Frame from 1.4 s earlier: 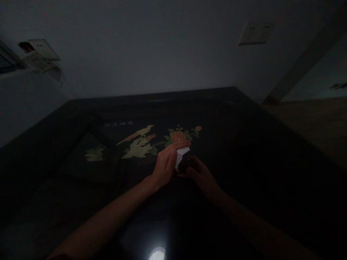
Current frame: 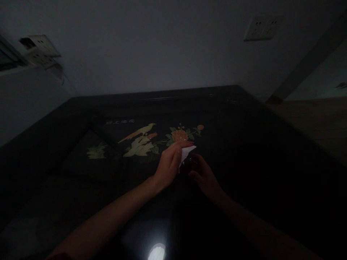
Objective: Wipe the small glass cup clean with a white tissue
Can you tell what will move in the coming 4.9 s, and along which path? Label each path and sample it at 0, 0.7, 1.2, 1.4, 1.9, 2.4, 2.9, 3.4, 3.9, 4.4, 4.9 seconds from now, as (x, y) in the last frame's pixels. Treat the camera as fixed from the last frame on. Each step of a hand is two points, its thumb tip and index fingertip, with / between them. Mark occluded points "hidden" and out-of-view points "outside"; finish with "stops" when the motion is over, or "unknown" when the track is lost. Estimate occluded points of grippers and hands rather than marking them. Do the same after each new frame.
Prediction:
white tissue: (185, 153) (180, 145) (187, 157) (190, 160) (181, 146) (194, 159) (179, 148) (188, 155) (180, 151) (181, 152) (186, 155)
left hand: (181, 148)/(193, 146) (180, 142)/(189, 148) (182, 154)/(194, 149) (184, 159)/(195, 152) (180, 143)/(192, 145) (188, 159)/(199, 152) (178, 144)/(190, 146) (183, 150)/(194, 151) (179, 145)/(190, 149) (178, 146)/(190, 147) (182, 148)/(194, 149)

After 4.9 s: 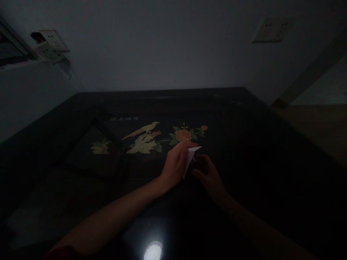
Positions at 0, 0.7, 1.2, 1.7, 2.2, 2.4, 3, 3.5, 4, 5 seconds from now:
small clear glass cup: (194, 162) (193, 163) (193, 163) (187, 161) (187, 156) (187, 154) (190, 160) (192, 160) (192, 162) (194, 165)
white tissue: (190, 155) (190, 153) (189, 157) (184, 147) (183, 154) (181, 153) (182, 154) (184, 155) (187, 150) (192, 158)
left hand: (187, 147)/(198, 149) (186, 147)/(197, 148) (185, 148)/(198, 150) (187, 145)/(199, 147) (183, 147)/(194, 145) (182, 146)/(189, 145) (181, 143)/(188, 139) (182, 142)/(191, 140) (190, 151)/(195, 143) (191, 151)/(201, 147)
right hand: (189, 170)/(195, 158) (192, 169)/(195, 160) (190, 170)/(195, 161) (196, 171)/(192, 155) (200, 158)/(201, 151) (199, 157)/(197, 150) (190, 165)/(192, 150) (194, 162)/(192, 154) (195, 163)/(189, 154) (190, 167)/(189, 158)

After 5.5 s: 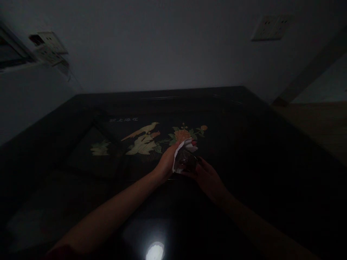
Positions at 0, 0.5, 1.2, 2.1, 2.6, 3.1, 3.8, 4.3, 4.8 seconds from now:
small clear glass cup: (187, 160) (195, 167) (187, 161) (189, 163) (190, 163) (192, 165) (190, 163) (195, 165) (188, 162)
white tissue: (181, 147) (196, 160) (182, 147) (181, 155) (183, 154) (187, 158) (183, 153) (192, 159) (182, 147)
left hand: (180, 140)/(193, 142) (191, 154)/(201, 146) (182, 143)/(194, 145) (181, 145)/(193, 146) (181, 145)/(192, 146) (184, 148)/(197, 151) (183, 144)/(193, 146) (188, 151)/(198, 154) (182, 144)/(196, 149)
right hand: (196, 163)/(190, 157) (190, 167)/(189, 159) (196, 166)/(192, 159) (196, 167)/(191, 160) (196, 165)/(191, 161) (190, 169)/(191, 163) (194, 164)/(192, 161) (189, 169)/(191, 162) (195, 166)/(193, 161)

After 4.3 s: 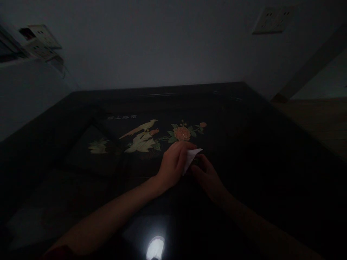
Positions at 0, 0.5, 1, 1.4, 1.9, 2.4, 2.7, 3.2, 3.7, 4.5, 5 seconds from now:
small clear glass cup: (194, 162) (187, 159) (194, 162) (192, 162) (187, 160) (195, 166) (190, 162) (186, 160) (192, 165) (186, 161) (191, 163)
white tissue: (191, 156) (182, 145) (193, 155) (187, 154) (182, 146) (198, 159) (182, 153) (181, 146) (191, 157) (182, 146) (188, 153)
left hand: (187, 149)/(197, 151) (181, 141)/(195, 146) (187, 148)/(197, 150) (185, 144)/(196, 146) (181, 141)/(195, 143) (192, 154)/(202, 152) (182, 143)/(193, 147) (180, 142)/(194, 145) (186, 150)/(198, 149) (181, 142)/(194, 147) (184, 144)/(196, 149)

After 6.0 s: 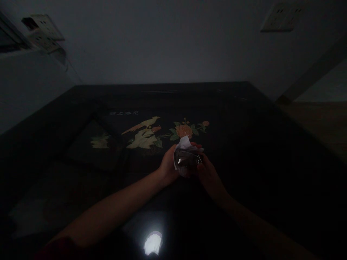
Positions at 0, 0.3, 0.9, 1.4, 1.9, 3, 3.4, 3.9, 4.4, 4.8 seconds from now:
small clear glass cup: (189, 161) (187, 157) (193, 160) (195, 157) (192, 157) (194, 159) (196, 163) (191, 159) (198, 164) (194, 159)
white tissue: (184, 145) (183, 145) (185, 154) (187, 151) (184, 148) (190, 146) (196, 154) (183, 148) (196, 157) (186, 151)
left hand: (182, 144)/(194, 144) (182, 142)/(193, 143) (184, 140)/(192, 142) (187, 142)/(192, 137) (183, 140)/(193, 140) (186, 139)/(193, 139) (192, 146)/(202, 143) (187, 140)/(199, 142) (191, 150)/(201, 147) (184, 140)/(195, 144)

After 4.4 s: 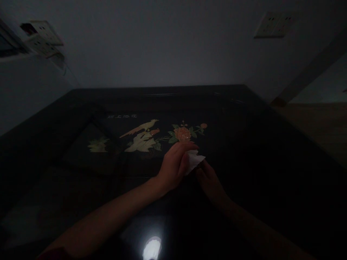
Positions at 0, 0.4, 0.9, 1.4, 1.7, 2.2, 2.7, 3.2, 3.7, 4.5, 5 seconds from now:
small clear glass cup: (197, 167) (192, 162) (188, 160) (197, 168) (192, 162) (189, 160) (196, 167) (189, 160) (192, 162) (188, 160) (194, 164)
white tissue: (195, 160) (184, 154) (183, 146) (196, 161) (183, 155) (182, 149) (193, 159) (182, 145) (187, 153) (182, 144) (191, 155)
left hand: (189, 153)/(199, 150) (182, 143)/(193, 146) (183, 142)/(194, 145) (191, 154)/(202, 155) (184, 143)/(195, 147) (182, 143)/(192, 145) (187, 149)/(199, 149) (184, 144)/(197, 147) (183, 143)/(194, 145) (185, 144)/(197, 148) (186, 147)/(197, 147)

